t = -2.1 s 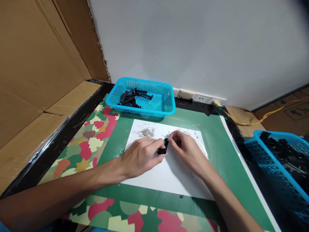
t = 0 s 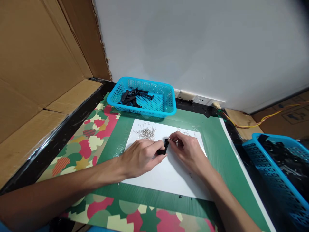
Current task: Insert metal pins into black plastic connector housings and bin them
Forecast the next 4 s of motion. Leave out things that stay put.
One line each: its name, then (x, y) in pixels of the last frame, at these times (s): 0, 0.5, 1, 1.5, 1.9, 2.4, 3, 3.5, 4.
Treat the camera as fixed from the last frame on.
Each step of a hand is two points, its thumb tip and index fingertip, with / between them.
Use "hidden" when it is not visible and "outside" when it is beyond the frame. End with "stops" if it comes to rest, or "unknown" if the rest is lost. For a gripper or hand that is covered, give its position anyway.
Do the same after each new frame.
black plastic connector housing: (164, 148) (163, 147) (165, 147) (165, 147) (165, 147) (165, 147) (164, 145) (168, 143) (168, 139)
thin metal pick tool: (172, 141) (173, 141) (174, 139) (177, 132) (178, 131) (178, 133) (176, 134) (194, 128) hidden
left hand: (163, 155)/(162, 151) (162, 154)/(162, 150) (162, 156)/(162, 154) (162, 155)/(162, 154) (161, 155)/(163, 153) (163, 155)/(162, 153) (164, 153)/(162, 152) (162, 147)/(164, 144) (158, 140)/(160, 135)
right hand: (170, 140)/(170, 143) (170, 141)/(172, 146) (173, 139)/(170, 146) (182, 129)/(178, 133) (178, 129)/(175, 134) (177, 130)/(174, 136) (176, 132)/(170, 136) (195, 127)/(187, 128) (179, 144)/(176, 140)

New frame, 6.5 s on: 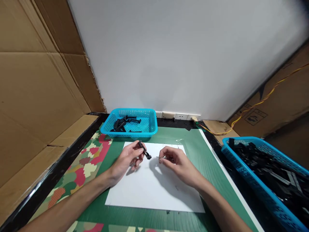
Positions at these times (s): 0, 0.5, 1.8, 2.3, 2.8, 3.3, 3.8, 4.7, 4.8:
black plastic connector housing: (144, 151) (143, 162) (142, 165) (140, 168) (140, 169) (139, 171) (142, 172) (153, 165) (151, 165)
thin metal pick tool: (163, 157) (164, 157) (154, 164) (154, 194) (153, 193) (150, 187) (151, 179) (155, 163) (155, 162)
left hand: (145, 147)/(145, 149) (145, 153)/(150, 160) (150, 163)/(149, 168) (141, 156)/(146, 167) (142, 157)/(146, 168) (143, 157)/(145, 170) (145, 159)/(158, 159) (148, 169)/(148, 166) (148, 168)/(148, 167)
right hand: (159, 158)/(161, 161) (159, 157)/(158, 151) (152, 164)/(152, 168) (151, 177)/(144, 181) (147, 179)/(142, 182) (145, 179)/(139, 179) (155, 169)/(145, 170) (162, 163)/(157, 166) (160, 163)/(156, 165)

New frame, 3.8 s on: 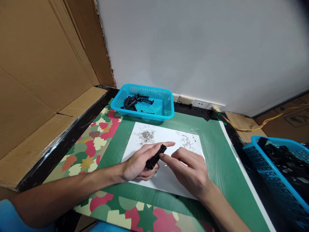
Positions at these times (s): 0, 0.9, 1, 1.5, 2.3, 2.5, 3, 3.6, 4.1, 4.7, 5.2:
black plastic connector housing: (156, 157) (166, 151) (165, 151) (164, 148) (161, 152) (161, 152) (165, 146) (159, 136) (159, 137) (166, 147) (164, 150)
thin metal pick tool: (167, 166) (172, 150) (172, 149) (174, 142) (185, 137) (187, 136) (194, 132) (186, 148) (190, 142) (183, 145) (175, 148)
left hand: (161, 144)/(173, 146) (161, 154)/(161, 151) (161, 153)/(161, 151) (160, 153)/(160, 153) (160, 153)/(159, 156) (160, 154)/(159, 157) (161, 148)/(161, 145) (157, 138)/(156, 134) (157, 138)/(156, 135) (163, 150)/(168, 150) (167, 155)/(169, 156)
right hand: (172, 156)/(161, 155) (176, 150)/(170, 152) (175, 150)/(169, 151) (178, 142)/(175, 143) (165, 145)/(164, 150) (165, 145)/(164, 151) (192, 132)/(189, 133) (184, 151)/(181, 153) (188, 142)/(189, 147) (180, 148)/(181, 146) (167, 153)/(172, 151)

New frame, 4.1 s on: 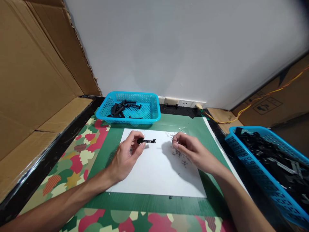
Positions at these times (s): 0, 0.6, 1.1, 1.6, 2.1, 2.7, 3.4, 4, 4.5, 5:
black plastic connector housing: (147, 141) (154, 150) (152, 153) (132, 131) (132, 131) (131, 132) (153, 157) (149, 152) (151, 151) (152, 153)
thin metal pick tool: (176, 141) (169, 145) (162, 149) hidden hidden (148, 140) (153, 145) (158, 150) (165, 144) (164, 147)
left hand: (144, 143)/(144, 139) (151, 154)/(156, 153) (155, 157)/(157, 158) (132, 131)/(134, 132) (130, 131)/(134, 133) (130, 131)/(134, 134) (151, 151)/(157, 157) (149, 150)/(152, 154) (152, 156)/(155, 147) (153, 160)/(156, 154)
right hand: (174, 142)/(176, 147) (165, 149)/(168, 146) (154, 156)/(160, 153) (168, 149)/(170, 154) (163, 145)/(168, 151) (143, 145)/(145, 147) (155, 152)/(154, 154) (153, 149)/(150, 152) (161, 143)/(161, 148) (160, 146)/(158, 151)

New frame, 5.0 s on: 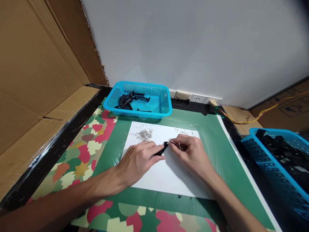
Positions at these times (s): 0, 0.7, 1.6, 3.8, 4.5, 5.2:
black plastic connector housing: hidden hidden hidden hidden (151, 106) (164, 144)
thin metal pick tool: (174, 144) (169, 146) (178, 136) hidden hidden (187, 150)
left hand: (163, 157)/(166, 150) (164, 157)/(165, 151) (164, 158)/(168, 149) (151, 99)/(146, 97) (153, 104)/(148, 101) (166, 144)/(167, 140)
right hand: (171, 142)/(168, 148) (171, 145)/(170, 153) (175, 132)/(171, 138) unknown

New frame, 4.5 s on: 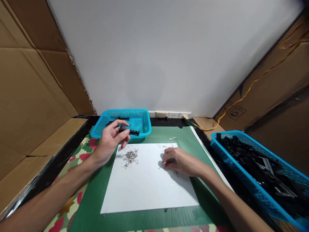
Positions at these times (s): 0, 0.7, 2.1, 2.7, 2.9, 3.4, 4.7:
black plastic connector housing: (129, 131) (146, 160) (141, 155) (143, 159) (145, 159) (145, 160) (144, 163)
thin metal pick tool: hidden (166, 163) (152, 160) (155, 176) (154, 180) (153, 175) (154, 179)
left hand: (130, 129)/(128, 126) (146, 160)/(149, 157) (146, 165)/(146, 169) (143, 169)/(144, 151) (145, 170)/(143, 149) (143, 172)/(146, 149) (144, 175)/(147, 150)
right hand: (165, 166)/(164, 170) (164, 165)/(163, 169) (144, 162)/(147, 165) (151, 168)/(148, 172) (150, 170)/(146, 173) (150, 169)/(144, 172) (146, 173)/(146, 181)

